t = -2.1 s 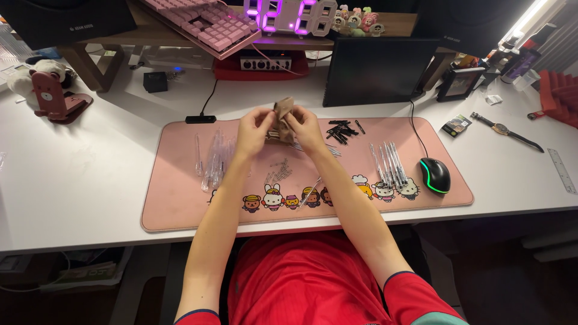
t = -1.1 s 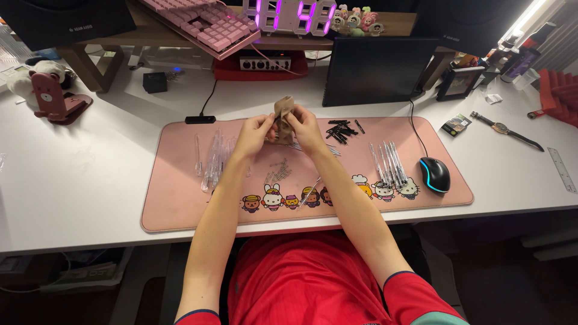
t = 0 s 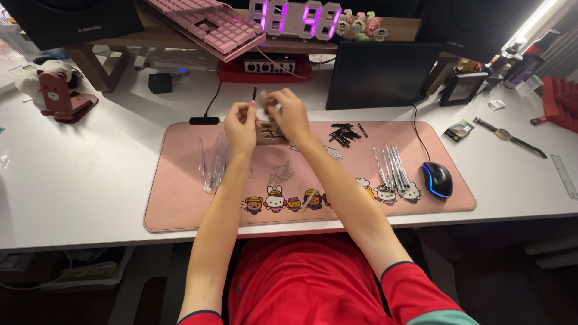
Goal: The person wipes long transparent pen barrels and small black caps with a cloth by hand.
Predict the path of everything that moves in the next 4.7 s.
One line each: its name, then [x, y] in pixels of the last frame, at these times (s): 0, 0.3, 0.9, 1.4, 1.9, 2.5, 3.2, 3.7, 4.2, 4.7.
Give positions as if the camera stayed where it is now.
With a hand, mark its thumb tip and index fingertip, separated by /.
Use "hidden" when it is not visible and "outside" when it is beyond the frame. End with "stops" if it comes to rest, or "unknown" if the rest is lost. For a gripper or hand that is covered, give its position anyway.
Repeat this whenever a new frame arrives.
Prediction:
small black cap: [255, 94] [280, 106] [325, 103] [327, 111] [330, 110] [329, 110] [320, 117] [316, 119] [306, 125] [303, 125]
transparent pen barrel with refill: [311, 197] [311, 197] [311, 197] [311, 197] [307, 197] [305, 175] [301, 147] [300, 147] [296, 150] [295, 149]
left hand: [252, 102]/[255, 110] [281, 115]/[280, 118] [318, 146]/[314, 143] [328, 179]/[317, 171] [327, 179]/[313, 174] [309, 138]/[315, 137] [307, 132]/[311, 133] [306, 131]/[310, 134] [302, 127]/[306, 130] [301, 124]/[306, 127]
right hand: [265, 110]/[265, 101] [293, 99]/[287, 93] [338, 104]/[337, 99] [336, 107]/[337, 102] [340, 105]/[340, 101] [338, 104]/[340, 99] [326, 108]/[325, 102] [320, 112]/[319, 106] [309, 119]/[307, 115] [306, 121]/[304, 113]

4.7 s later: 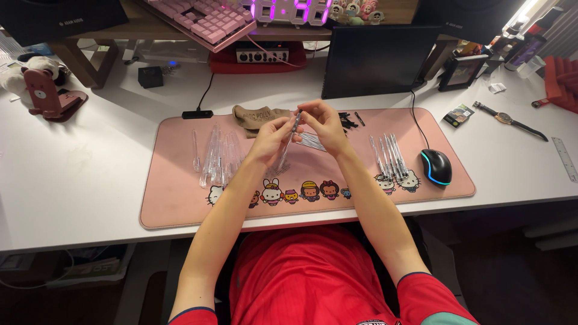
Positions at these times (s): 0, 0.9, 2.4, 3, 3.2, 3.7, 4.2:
small black cap: [298, 117] [306, 101] [311, 99] [318, 100] [317, 104] [315, 109] [307, 143]
transparent pen barrel with refill: [289, 142] [299, 123] [299, 119] [303, 114] [297, 109] [294, 106] [296, 123]
left hand: [295, 116]/[301, 119] [297, 122]/[303, 123] [292, 114]/[303, 117] [269, 103]/[296, 109] [247, 100]/[291, 105] [271, 109]/[285, 99] [303, 120]/[303, 121]
right hand: [301, 113]/[298, 104] [300, 116]/[308, 93] [305, 109]/[313, 85] [311, 105]/[319, 90] [309, 107]/[316, 93] [303, 111]/[308, 107] [300, 112]/[295, 109]

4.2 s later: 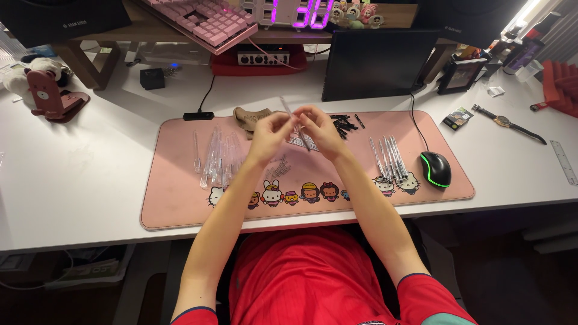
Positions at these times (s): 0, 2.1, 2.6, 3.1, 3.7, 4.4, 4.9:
small black cap: [306, 144] [316, 141] [315, 143] [307, 137] [287, 120] [262, 99] [290, 107]
transparent pen barrel with refill: [295, 125] [326, 121] [327, 122] [322, 118] [295, 90] [277, 115] [293, 133]
right hand: [299, 114]/[294, 111] [336, 103]/[329, 107] [336, 103]/[330, 107] [334, 101]/[331, 104] [318, 109]/[319, 107] [313, 111]/[301, 114] [317, 108]/[307, 110]

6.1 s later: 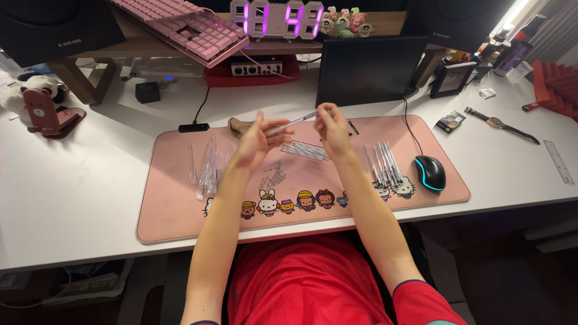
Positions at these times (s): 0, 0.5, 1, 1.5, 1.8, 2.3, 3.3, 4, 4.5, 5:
small black cap: [310, 116] [291, 114] [272, 112] [253, 111] [274, 106] [302, 114] [297, 132] stops
transparent pen barrel with refill: [292, 124] [268, 118] [292, 129] [273, 117] [276, 125] [285, 120] [280, 126] stops
left hand: [257, 110]/[287, 119] [274, 119]/[280, 118] [280, 126]/[289, 130] [275, 120]/[276, 114] [279, 126]/[288, 126] [273, 121]/[277, 116] [269, 116]/[277, 118] [268, 116]/[275, 117] [268, 116]/[275, 117] [275, 119]/[282, 119]
right hand: [322, 107]/[321, 107] [294, 121]/[289, 125] [310, 112]/[306, 113] [293, 127]/[293, 121] [301, 119]/[292, 117] [312, 111]/[306, 109] [308, 132]/[286, 123] [315, 121]/[292, 122] [315, 122]/[292, 122] [312, 124]/[287, 119]

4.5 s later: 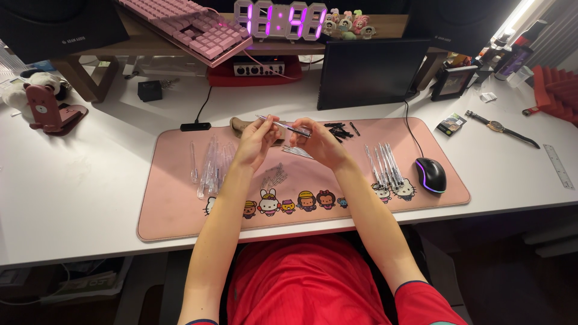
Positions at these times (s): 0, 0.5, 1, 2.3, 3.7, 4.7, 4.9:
brown cloth: [240, 126] [240, 126] [240, 126] [240, 126] [243, 126] [271, 117] [276, 118]
small black cap: [302, 133] [297, 132] [276, 154] hidden hidden hidden hidden
empty transparent pen barrel: [193, 162] [193, 162] [193, 162] [193, 162] [184, 139] [258, 127] [271, 124]
left hand: [270, 117]/[277, 118] [277, 119]/[284, 119] [290, 125]/[298, 140] [277, 120]/[286, 121] [192, 147]/[187, 154] [272, 119]/[264, 119] [267, 122]/[267, 125]
right hand: [317, 123]/[294, 123] [314, 125]/[289, 120] [311, 118]/[302, 114] [355, 167]/[375, 146] [248, 125]/[251, 122] [274, 115]/[271, 113] [280, 110]/[278, 107]

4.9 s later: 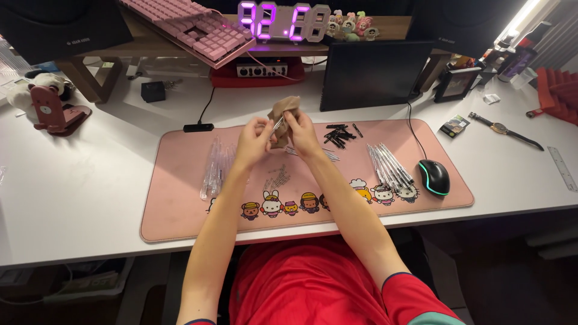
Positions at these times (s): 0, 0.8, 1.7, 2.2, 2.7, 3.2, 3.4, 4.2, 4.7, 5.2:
empty transparent pen barrel: [277, 125] [282, 126] [285, 128] [285, 122] [281, 122] [282, 121] [284, 121] [278, 120] [274, 119] [264, 123]
left hand: [273, 123]/[272, 126] [284, 132]/[277, 132] [285, 136]/[279, 136] [277, 129]/[275, 129] [274, 126]/[272, 127] [274, 125]/[272, 123] [279, 127]/[275, 127] [280, 128]/[276, 129] [274, 120]/[275, 117] [273, 120]/[272, 114]
right hand: [286, 112]/[283, 108] [291, 106]/[286, 110] [299, 104]/[293, 106] [303, 104]/[300, 104] [303, 104]/[301, 103] [302, 104]/[300, 103] [302, 106]/[300, 105] [288, 108]/[284, 106] [296, 108]/[293, 107] [286, 110]/[284, 110]

